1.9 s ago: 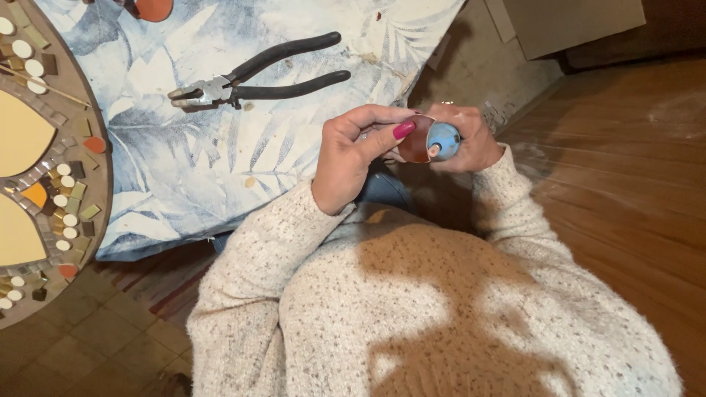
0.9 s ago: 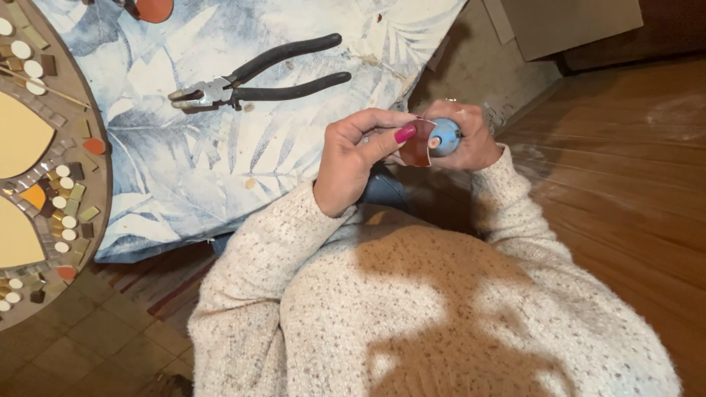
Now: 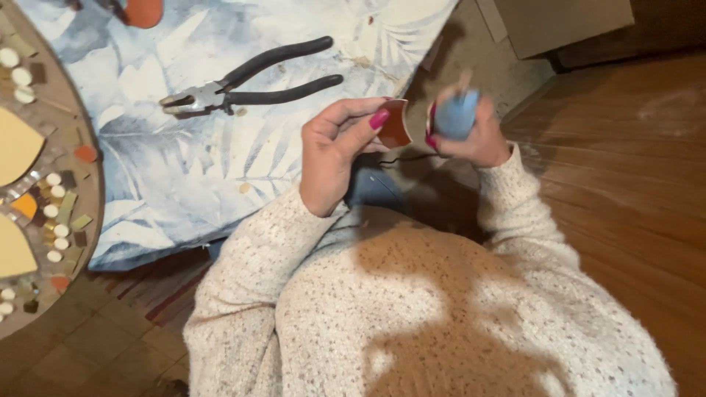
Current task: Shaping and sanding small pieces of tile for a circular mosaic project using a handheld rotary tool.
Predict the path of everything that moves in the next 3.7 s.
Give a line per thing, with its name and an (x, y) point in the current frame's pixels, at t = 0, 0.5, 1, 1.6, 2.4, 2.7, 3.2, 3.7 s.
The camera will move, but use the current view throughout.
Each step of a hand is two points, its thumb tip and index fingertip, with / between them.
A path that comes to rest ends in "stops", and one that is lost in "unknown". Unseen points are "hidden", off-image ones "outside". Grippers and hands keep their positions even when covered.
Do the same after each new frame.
brown curved tile piece: (394, 125) (452, 185) hidden hidden hidden hidden (347, 135) (296, 117)
blue rotary tool: (456, 114) (489, 86) (486, 79) (484, 79) (480, 76) (478, 72) outside outside
left hand: (379, 111)/(380, 97) (431, 183)/(461, 160) (413, 176)/(458, 132) (412, 171)/(458, 133) (405, 172)/(454, 133) (407, 176)/(452, 135) (336, 149)/(286, 93) (286, 144)/(240, 94)
right hand: (421, 138)/(436, 103) (483, 105)/(499, 25) (473, 95)/(501, 16) (471, 92)/(501, 15) (461, 95)/(496, 12) (461, 95)/(497, 6) outside outside

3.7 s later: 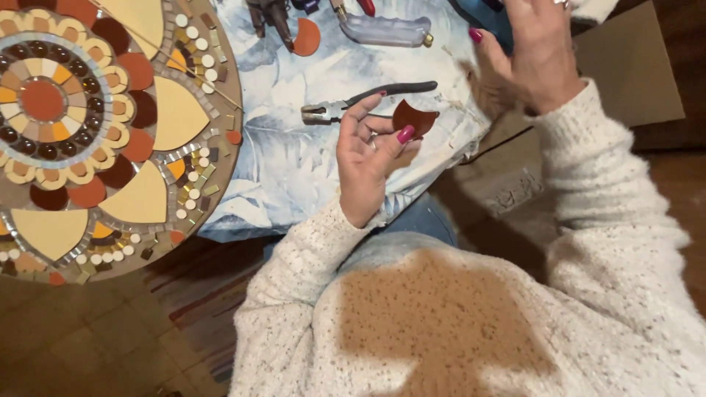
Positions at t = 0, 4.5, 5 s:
brown curved tile piece: (414, 119) (244, 153) (273, 162)
blue rotary tool: (489, 18) (443, 34) (443, 34)
left hand: (403, 135)/(377, 97) (244, 166)/(215, 142) (269, 172)/(246, 149)

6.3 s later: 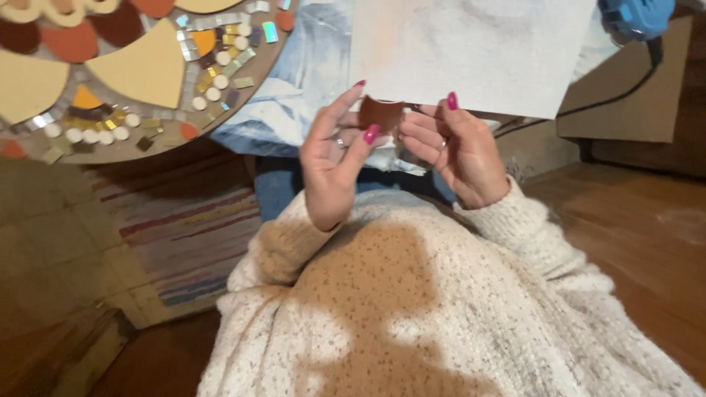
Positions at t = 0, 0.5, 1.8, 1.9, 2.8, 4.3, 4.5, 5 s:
brown curved tile piece: (381, 115) (401, 125) (407, 138) (408, 138) (416, 136) (384, 43) hidden hidden
white sandpaper sheet: (469, 44) (447, 28) stops
left hand: (371, 126)/(354, 81) (394, 139)/(376, 94) (391, 121)/(393, 126) (391, 120)/(393, 127) (412, 150)/(408, 122) (413, 171)/(388, 106) (412, 170)/(384, 104) (416, 173)/(393, 108)
right hand: (455, 97)/(428, 109) (410, 128)/(410, 117) (439, 117)/(409, 129) (440, 117)/(408, 129) (427, 122)/(424, 124) (378, 28)/(392, 20) (418, 80)/(435, 70) (371, 38)/(387, 36)

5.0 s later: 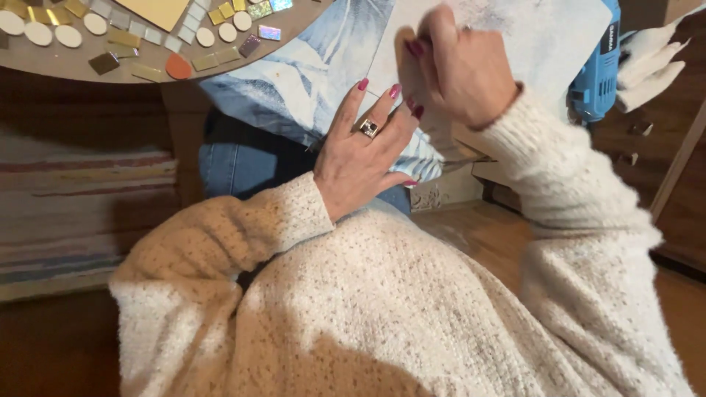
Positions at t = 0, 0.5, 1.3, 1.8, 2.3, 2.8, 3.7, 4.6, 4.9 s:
brown curved tile piece: hidden hidden (484, 134) (453, 109) hidden hidden hidden (472, 127) (468, 126)
right hand: (411, 32)/(429, 36) (434, 48)/(453, 45) (495, 132)/(492, 128) (453, 110)/(469, 101) (434, 90)/(449, 93) (434, 91)/(449, 88) (430, 92)/(443, 82) (482, 123)/(480, 115) (478, 122)/(477, 116)

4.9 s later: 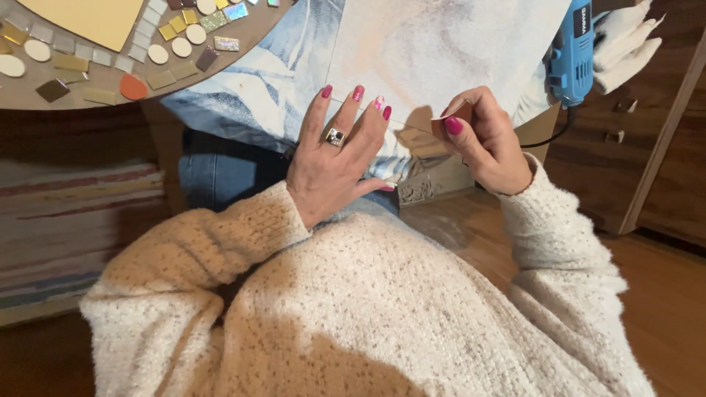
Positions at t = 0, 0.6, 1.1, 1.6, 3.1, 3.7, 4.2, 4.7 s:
brown curved tile piece: (441, 128) hidden hidden hidden hidden (474, 151) (448, 136) hidden
right hand: (450, 124)/(449, 118) (401, 84)/(412, 88) (381, 62)/(403, 75) (370, 35)/(392, 44) (371, 9)/(365, 3) (481, 151)/(480, 140) (455, 137)/(462, 128) (378, 40)/(398, 58)

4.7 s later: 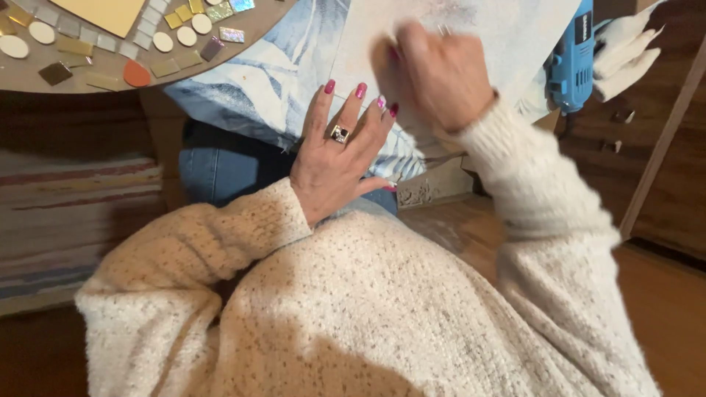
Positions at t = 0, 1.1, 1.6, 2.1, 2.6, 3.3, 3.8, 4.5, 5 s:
brown curved tile piece: hidden (467, 152) (462, 156) (445, 140) (438, 138) (430, 107) (405, 75) (412, 87) (412, 92)
left hand: (397, 187)/(390, 111) (402, 189)/(395, 109) (432, 184)/(444, 132) (428, 181)/(437, 128) (414, 171)/(420, 116) (405, 193)/(400, 115) (400, 197)/(395, 118) stops
right hand: (385, 37)/(404, 55) (477, 150)/(476, 140) (475, 160)/(466, 146) (457, 141)/(450, 135) (454, 137)/(443, 140) (444, 119)/(439, 103) (407, 78)/(410, 79) (414, 91)/(419, 92) (396, 21)/(391, 24)

